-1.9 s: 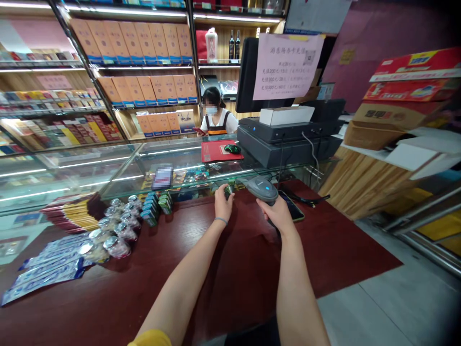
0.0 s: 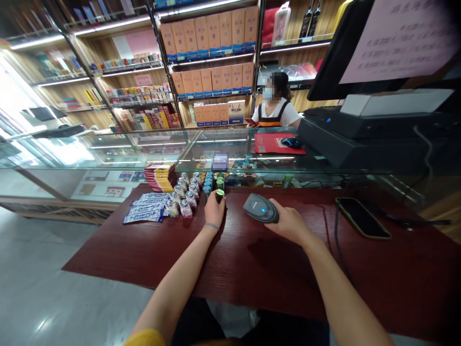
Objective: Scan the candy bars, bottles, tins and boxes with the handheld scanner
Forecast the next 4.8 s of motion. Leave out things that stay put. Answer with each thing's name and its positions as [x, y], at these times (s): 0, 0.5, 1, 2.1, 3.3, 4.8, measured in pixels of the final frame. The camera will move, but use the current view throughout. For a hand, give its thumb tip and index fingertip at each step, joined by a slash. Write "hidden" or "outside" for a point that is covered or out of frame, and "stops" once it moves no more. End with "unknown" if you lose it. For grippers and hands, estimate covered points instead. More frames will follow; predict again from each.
grey handheld barcode scanner: [260, 209] [262, 207] [263, 207] [327, 187] [313, 190] [256, 211]
small green mint tin: hidden hidden hidden hidden [259, 196] [217, 199]
left hand: [224, 197]/[220, 191] [223, 195]/[215, 186] [224, 194]/[214, 186] [282, 191]/[277, 178] [254, 195]/[249, 188] [222, 200]/[217, 196]
right hand: [265, 221]/[263, 207] [267, 220]/[265, 205] [269, 220]/[266, 205] [322, 197]/[324, 197] [307, 198]/[309, 194] [261, 224]/[258, 208]

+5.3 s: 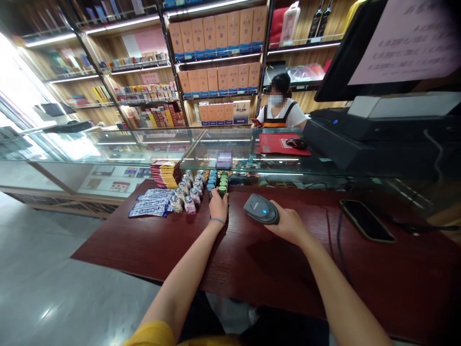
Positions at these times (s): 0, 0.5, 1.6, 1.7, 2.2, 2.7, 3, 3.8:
grey handheld barcode scanner: [261, 210] [262, 209] [264, 206] [266, 205] [278, 199] stops
left hand: [226, 194]/[220, 189] [225, 192]/[218, 187] [224, 188]/[217, 178] [222, 189]/[218, 182] [224, 210]/[227, 210] [227, 196]/[221, 183] [229, 196]/[223, 182] [231, 195]/[229, 186]
right hand: [265, 222]/[262, 206] [266, 221]/[263, 205] [266, 219]/[263, 201] [268, 217]/[264, 199] [277, 211]/[276, 196] [277, 210]/[277, 195] [277, 211]/[276, 196] [277, 211]/[278, 199]

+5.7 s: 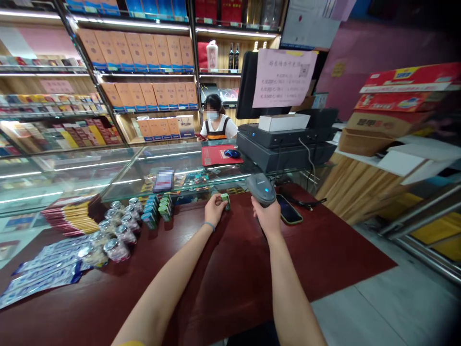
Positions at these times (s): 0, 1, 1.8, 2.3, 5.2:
grey handheld barcode scanner: hidden [267, 190] [262, 190] [232, 200] [249, 196]
small green mint tin: [165, 212] [165, 212] [165, 212] [165, 212] [205, 212]
small green mint tin: [225, 201] [232, 190] [224, 192] hidden hidden
left hand: [227, 201]/[223, 196] [237, 191]/[235, 187] [230, 193]/[225, 187] [170, 212]/[166, 206] [207, 218]/[203, 208]

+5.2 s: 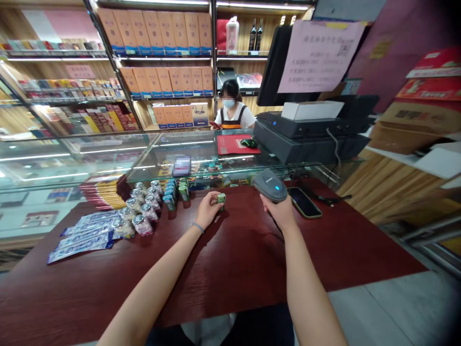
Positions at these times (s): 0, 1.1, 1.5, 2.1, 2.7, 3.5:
grey handheld barcode scanner: [269, 185] [295, 183] [295, 184] [258, 190] [234, 202] [235, 204]
small green mint tin: [221, 199] [249, 183] [249, 182] hidden hidden hidden
left hand: [223, 205]/[220, 195] [254, 185]/[251, 179] [253, 185]/[250, 180] [209, 191]/[203, 183] [194, 200]/[182, 183] [190, 201]/[186, 191]
right hand: [260, 195]/[263, 195] [281, 190]/[284, 201] [280, 190]/[283, 201] [249, 200]/[253, 199] [232, 215]/[232, 200] [232, 216]/[233, 202]

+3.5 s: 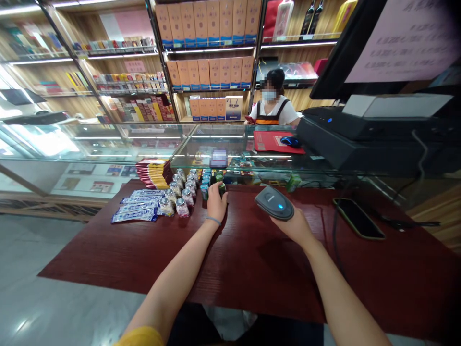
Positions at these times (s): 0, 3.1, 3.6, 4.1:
grey handheld barcode scanner: [274, 204] hidden hidden [313, 191]
small green mint tin: [222, 188] [290, 186] [289, 185] hidden
left hand: [225, 192]/[222, 183] [297, 189]/[293, 185] [296, 191]/[289, 180] [240, 182]/[233, 173]

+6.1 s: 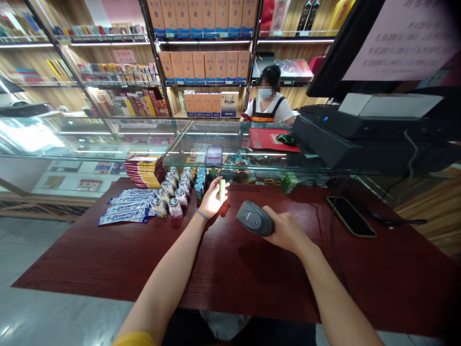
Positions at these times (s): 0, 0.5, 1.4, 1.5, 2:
grey handheld barcode scanner: [275, 202] [277, 201] [366, 192] stops
small green mint tin: [223, 189] [228, 190] [289, 196] [293, 195] [289, 188]
left hand: [222, 183]/[222, 178] [227, 187]/[223, 176] [292, 197]/[290, 190] [294, 196]/[293, 190] [292, 192]/[291, 186]

